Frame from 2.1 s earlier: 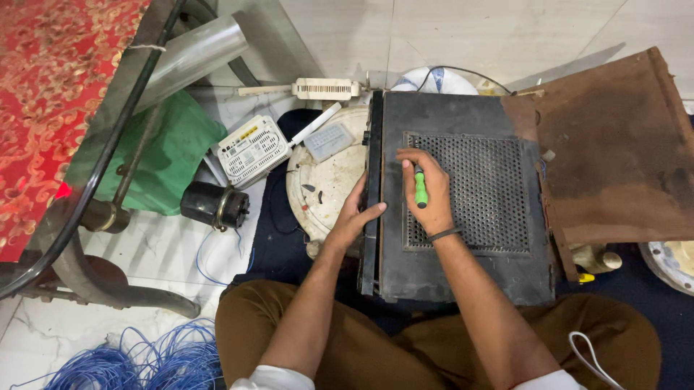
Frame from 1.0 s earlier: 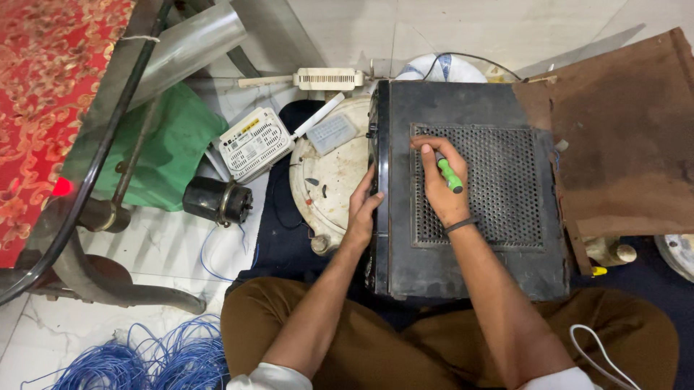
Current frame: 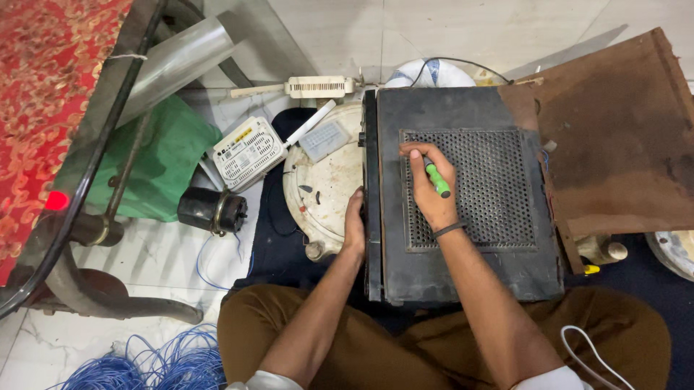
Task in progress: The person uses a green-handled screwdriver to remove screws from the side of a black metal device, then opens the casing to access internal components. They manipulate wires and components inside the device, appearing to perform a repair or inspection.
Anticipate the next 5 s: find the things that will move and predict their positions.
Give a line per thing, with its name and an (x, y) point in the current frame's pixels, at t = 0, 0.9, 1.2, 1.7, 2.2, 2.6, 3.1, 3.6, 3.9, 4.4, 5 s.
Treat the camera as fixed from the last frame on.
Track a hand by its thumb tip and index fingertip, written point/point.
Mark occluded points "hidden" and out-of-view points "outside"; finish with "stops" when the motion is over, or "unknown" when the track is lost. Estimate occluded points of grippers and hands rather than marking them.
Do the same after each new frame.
left hand: (357, 193)/(367, 186) (348, 195)/(367, 190) (350, 195)/(368, 192) (360, 191)/(370, 188) (358, 172)/(356, 155) (328, 164)/(331, 147) (355, 169)/(358, 151) (286, 178)/(281, 159) (350, 177)/(348, 153) (323, 173)/(314, 150) (282, 177)/(272, 156)

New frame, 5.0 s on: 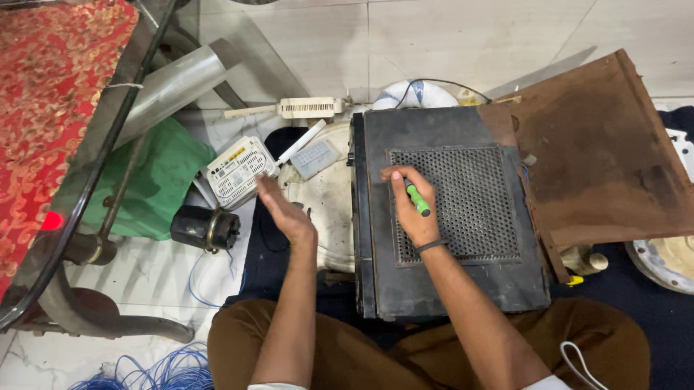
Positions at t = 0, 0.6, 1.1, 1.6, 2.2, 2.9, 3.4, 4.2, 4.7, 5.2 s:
left hand: (269, 196)/(260, 175) (310, 196)/(307, 176) (333, 187)/(322, 168) (317, 161)/(306, 147) (295, 148)/(293, 134) (326, 143)/(320, 131) (332, 164)/(328, 146) (326, 181)/(313, 165) (336, 194)/(333, 176) (347, 200)/(349, 188)

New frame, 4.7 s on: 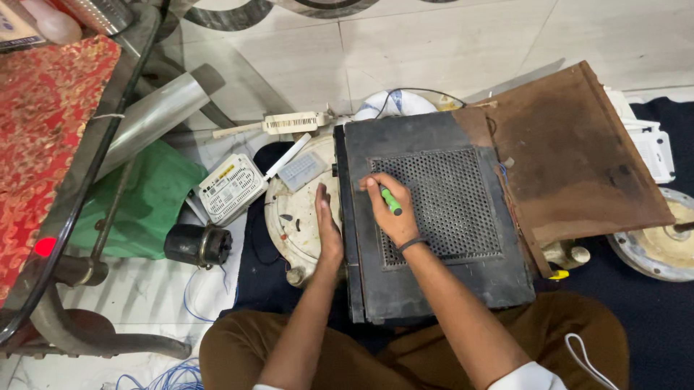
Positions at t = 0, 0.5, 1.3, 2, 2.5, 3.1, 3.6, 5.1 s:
left hand: (322, 203)/(320, 186) (335, 209)/(337, 196) (336, 211)/(355, 212) (335, 205)/(359, 212) (335, 208)/(360, 210) (335, 206)/(361, 209) (323, 198)/(331, 187) (331, 192)/(328, 175)

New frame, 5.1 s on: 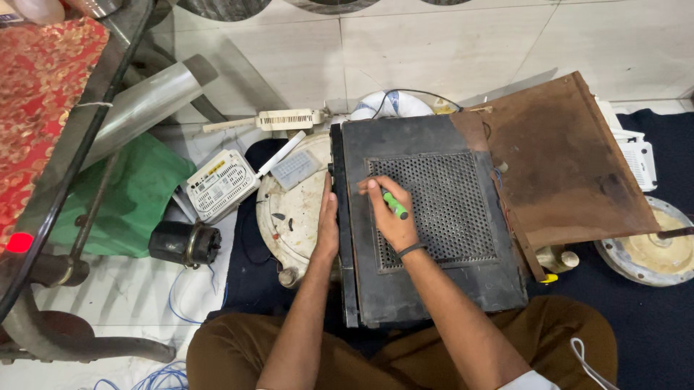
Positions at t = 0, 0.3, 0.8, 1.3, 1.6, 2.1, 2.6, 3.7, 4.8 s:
green-handled screwdriver: (395, 204) (399, 201) (397, 201) (395, 200) (396, 200) (406, 199) (422, 192) (421, 184) (419, 185)
left hand: (332, 193)/(327, 175) (330, 196)/(330, 177) (335, 197)/(331, 178) (336, 198)/(331, 179) (336, 199)/(332, 179) (336, 198)/(325, 176) (341, 200)/(331, 177) (329, 196)/(331, 177) (334, 207)/(360, 219)
right hand: (370, 181)/(362, 186) (374, 179)/(365, 184) (372, 179)/(365, 183) (372, 180)/(366, 184) (373, 178)/(366, 184) (383, 175)/(368, 182) (399, 171)/(379, 177) (396, 171)/(378, 182) (393, 171)/(377, 183)

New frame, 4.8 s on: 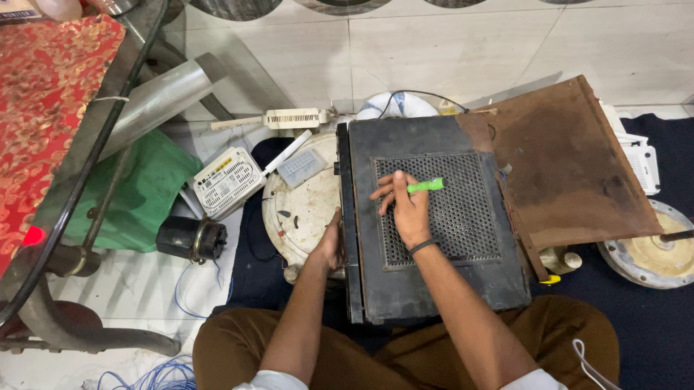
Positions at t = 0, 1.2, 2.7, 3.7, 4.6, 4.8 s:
green-handled screwdriver: (424, 186) (423, 186) (415, 188) (356, 288) (459, 196) (486, 165)
left hand: (339, 208)/(364, 220) (335, 210)/(361, 216) (339, 214)/(336, 195) (339, 241)/(337, 212) (337, 212)/(357, 218) (338, 205)/(361, 215)
right hand: (399, 172)/(382, 184) (398, 171)/(381, 183) (392, 173)/(376, 183) (344, 264)/(341, 245) (451, 179)/(463, 164) (477, 153)/(494, 146)

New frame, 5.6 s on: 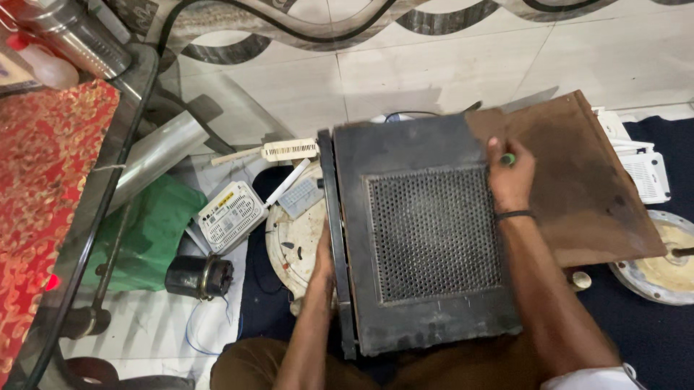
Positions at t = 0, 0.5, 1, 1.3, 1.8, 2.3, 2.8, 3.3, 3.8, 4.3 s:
green-handled screwdriver: (507, 159) (586, 159) (519, 170) (499, 175) (501, 181) (511, 201) (498, 202) stops
black speaker box with mesh grille: (426, 233) (453, 221) (430, 239) (422, 240) (413, 238) (403, 243) (405, 245) (411, 243) (406, 244) (405, 246)
black front panel with knobs: (337, 243) (328, 220) (325, 254) (322, 256) (315, 257) (315, 260) (316, 264) (310, 259) stops
left hand: (325, 220)/(349, 215) (326, 205)/(341, 195) (322, 229)/(336, 226) (317, 236)/(333, 238) (313, 236)/(330, 242) (316, 237)/(327, 241) (319, 240)/(331, 245) (305, 250)/(330, 262) (305, 240)/(327, 244) (307, 237)/(321, 244)
right hand: (492, 140)/(498, 154) (563, 126)/(560, 144) (502, 147)/(503, 139) (488, 158)/(490, 145) (485, 166)/(485, 161) (512, 209)/(513, 205) (493, 213)/(495, 210) (492, 212)/(493, 208) (490, 214)/(492, 213) (489, 215)/(493, 214)

